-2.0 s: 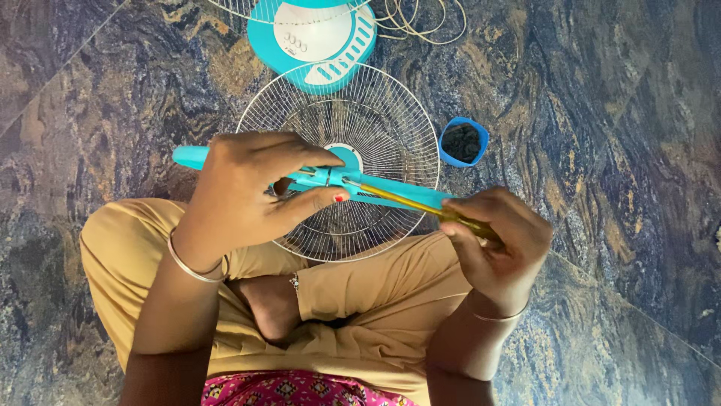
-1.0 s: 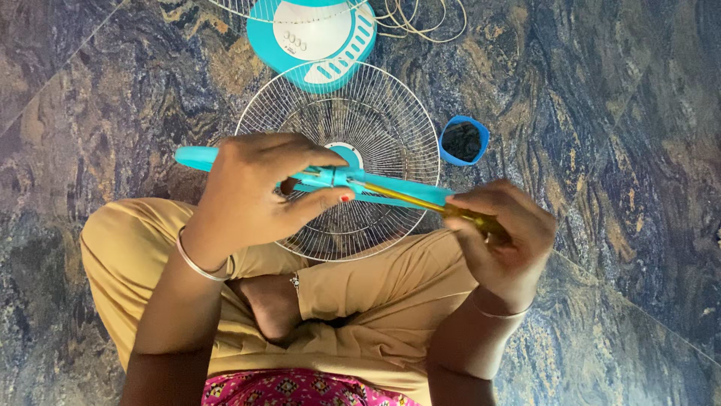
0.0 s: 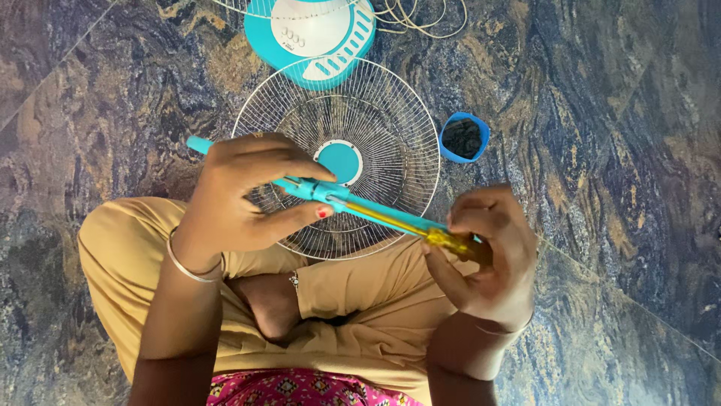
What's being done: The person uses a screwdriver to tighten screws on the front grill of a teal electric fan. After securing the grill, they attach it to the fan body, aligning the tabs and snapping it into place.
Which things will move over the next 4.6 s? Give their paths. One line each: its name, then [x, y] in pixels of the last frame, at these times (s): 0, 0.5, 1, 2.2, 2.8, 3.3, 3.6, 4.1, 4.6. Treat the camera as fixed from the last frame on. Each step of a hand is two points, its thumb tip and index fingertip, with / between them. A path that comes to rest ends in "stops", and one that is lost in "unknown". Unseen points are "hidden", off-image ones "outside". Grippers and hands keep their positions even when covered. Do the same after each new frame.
teal plastic grill rim ring: [329, 194] [325, 209] [331, 196] [328, 192] [323, 187] [331, 187] [339, 191] [336, 175] [335, 170]
yellow screwdriver: [412, 230] [402, 239] [402, 240] [418, 224] [412, 220] [421, 218] [426, 225] [413, 228] [406, 226]
left hand: [328, 210]/[327, 181] [304, 212]/[308, 178] [313, 207]/[317, 174] [329, 211]/[330, 183] [314, 202]/[320, 173] [321, 203]/[330, 173] [337, 206]/[340, 179] [318, 179]/[325, 147] [323, 175]/[332, 142]
right hand: [427, 238]/[454, 223] [419, 257]/[444, 235] [418, 263]/[442, 240] [443, 220]/[443, 216] [429, 223]/[438, 210] [427, 231]/[451, 212] [461, 212]/[465, 207] [428, 249]/[455, 242] [436, 234]/[443, 235]

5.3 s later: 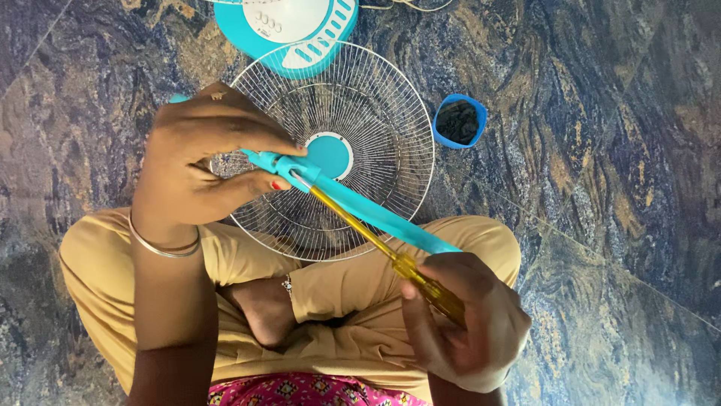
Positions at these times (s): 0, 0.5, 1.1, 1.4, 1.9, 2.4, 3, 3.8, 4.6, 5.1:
teal plastic grill rim ring: [313, 180] [310, 181] [311, 178] [312, 177] [312, 180] [306, 176] [309, 176] [310, 171] [293, 173] [301, 177]
yellow screwdriver: [381, 246] [387, 244] [394, 236] [393, 237] [395, 235] [394, 231] [399, 233] [399, 219] [399, 197] [413, 181]
left hand: [291, 187]/[290, 149] [297, 194]/[300, 159] [299, 190]/[304, 156] [303, 187]/[305, 154] [304, 193]/[307, 160] [302, 186]/[309, 154] [306, 188]/[314, 156] [312, 177]/[320, 144] [320, 172]/[323, 138] [288, 160]/[313, 121]
right hand: [403, 273]/[432, 263] [417, 259]/[427, 248] [399, 255]/[429, 236] [405, 255]/[428, 242] [419, 242]/[434, 234] [409, 250]/[426, 229] [403, 249]/[429, 234] [405, 233]/[420, 218] [417, 217]/[429, 203] [439, 190]/[447, 179]

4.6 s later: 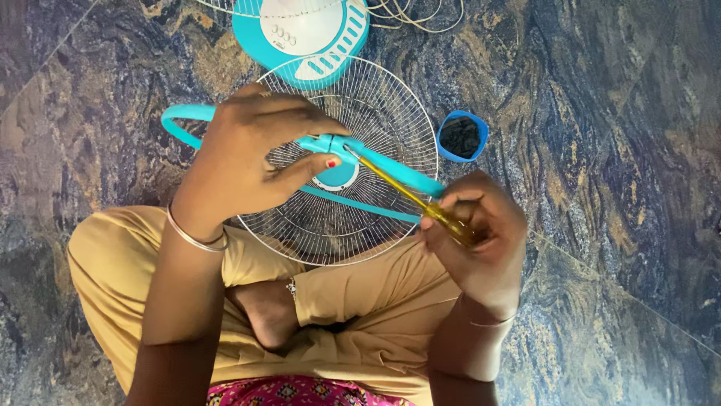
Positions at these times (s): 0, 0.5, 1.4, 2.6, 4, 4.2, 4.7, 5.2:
teal plastic grill rim ring: [313, 167] [321, 170] [324, 178] [322, 177] stops
yellow screwdriver: [410, 196] [424, 181] [443, 204] [450, 195] [423, 205] [423, 215] [396, 217] [394, 229]
left hand: [338, 167]/[344, 135] [309, 155]/[336, 119] [331, 183]/[318, 137] [330, 178]/[320, 142] [303, 154]/[279, 129] [303, 162]/[279, 142] [280, 144]/[243, 122] [283, 143]/[266, 115]
right hand: [426, 217]/[439, 202] [448, 192]/[456, 182] [465, 213]/[479, 199] [476, 201]/[485, 195] [450, 229]/[469, 212] [458, 229]/[462, 224] [432, 257]/[463, 235] [422, 274]/[447, 246]

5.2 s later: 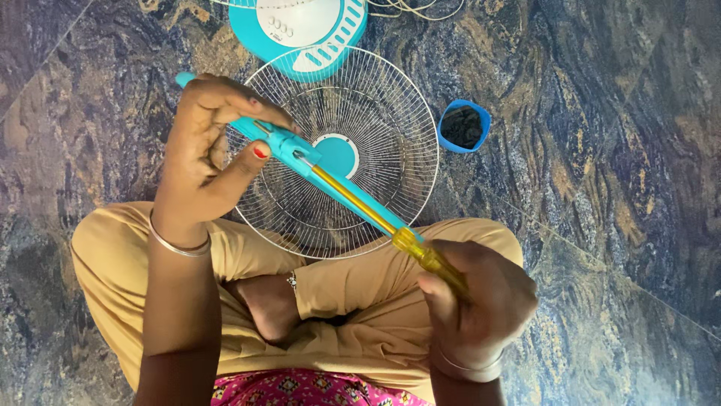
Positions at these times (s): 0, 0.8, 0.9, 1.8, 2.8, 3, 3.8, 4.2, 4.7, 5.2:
teal plastic grill rim ring: [309, 169] [307, 168] [306, 167] [305, 172] [310, 170] [306, 169] [279, 160] [273, 162] [272, 169] [268, 172]
yellow screwdriver: [385, 226] [396, 210] [390, 210] [395, 213] [406, 204] [393, 204] [420, 186] [403, 169] [553, 115] [522, 161]
left hand: [270, 141]/[251, 113] [272, 144]/[249, 118] [270, 139]/[248, 114] [272, 147]/[254, 121] [278, 146]/[257, 122] [270, 148]/[247, 120] [300, 169]/[290, 151] [311, 199]/[320, 149] [303, 200]/[290, 161] [313, 200]/[285, 148]
right hand: [414, 271]/[441, 242] [443, 242]/[476, 222] [436, 252]/[470, 235] [442, 256]/[461, 246] [459, 236]/[477, 217] [431, 234]/[461, 224] [487, 173]/[471, 201] [469, 131]/[455, 159] [573, 138]/[561, 142] [493, 178]/[507, 185]

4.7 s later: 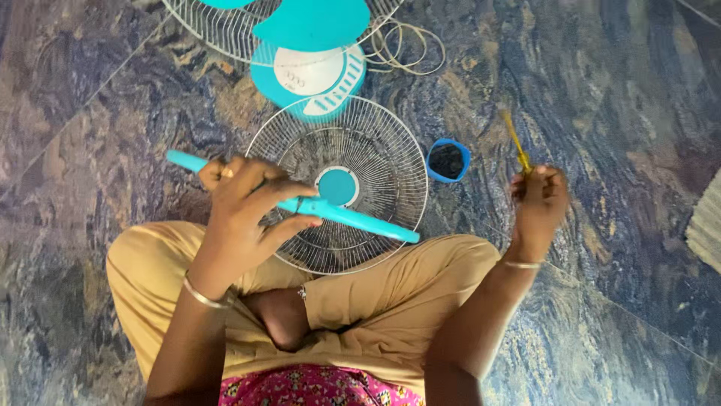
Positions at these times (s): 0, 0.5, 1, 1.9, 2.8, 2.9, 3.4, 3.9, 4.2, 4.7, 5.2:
teal plastic grill rim ring: [294, 201] [292, 203] [281, 208] [344, 176] [337, 185] [338, 187] [290, 166] [290, 177] [299, 191] [309, 201] [313, 196]
yellow screwdriver: [522, 155] [499, 192] [479, 225] stops
white wire front fan grill: [337, 185] [337, 185] [337, 185] [337, 185] [355, 191] [352, 188] [334, 166] [306, 192] [307, 209] [311, 219] [315, 222]
left hand: [318, 226]/[309, 195] [328, 226]/[307, 185] [318, 226]/[292, 196] [302, 267]/[319, 248] [325, 285]/[340, 259] [328, 278]/[341, 258] [304, 240]/[307, 225] [295, 216]/[298, 206] [287, 217]/[289, 207] [275, 206]/[278, 196] [290, 200]/[287, 192]
right hand: [541, 172]/[531, 176] [478, 206]/[491, 211] [479, 187]/[483, 184] [466, 180]/[469, 184] [434, 196]/[430, 200] [439, 192]/[433, 197] [450, 181]/[432, 192] [433, 186]/[450, 159] [403, 234]/[411, 189] [417, 206]/[424, 196] [413, 199]/[433, 199]

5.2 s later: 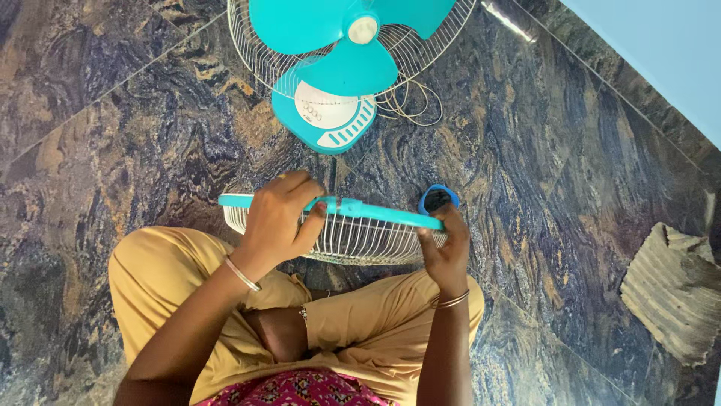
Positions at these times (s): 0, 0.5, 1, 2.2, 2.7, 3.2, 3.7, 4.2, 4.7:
teal plastic grill rim ring: [332, 210] [337, 190] [342, 177] [348, 182] [344, 186] stops
white wire front fan grill: [332, 232] [338, 207] [345, 193] [343, 199] [337, 203] [336, 205] stops
left hand: [317, 209]/[315, 202] [336, 156]/[335, 153] [335, 126]/[336, 128] [283, 149]/[296, 138] [282, 153]/[309, 139] [334, 167]/[352, 141] [327, 158]/[357, 147] [353, 179]/[360, 163] [351, 176]/[358, 165]
right hand: [416, 224]/[429, 226] [426, 190]/[428, 182] [433, 173]/[432, 175] [447, 179]/[441, 193] [442, 191]/[438, 199] [441, 197]/[440, 207] [440, 201]/[424, 179] [417, 199]/[422, 201] [414, 204]/[415, 201]

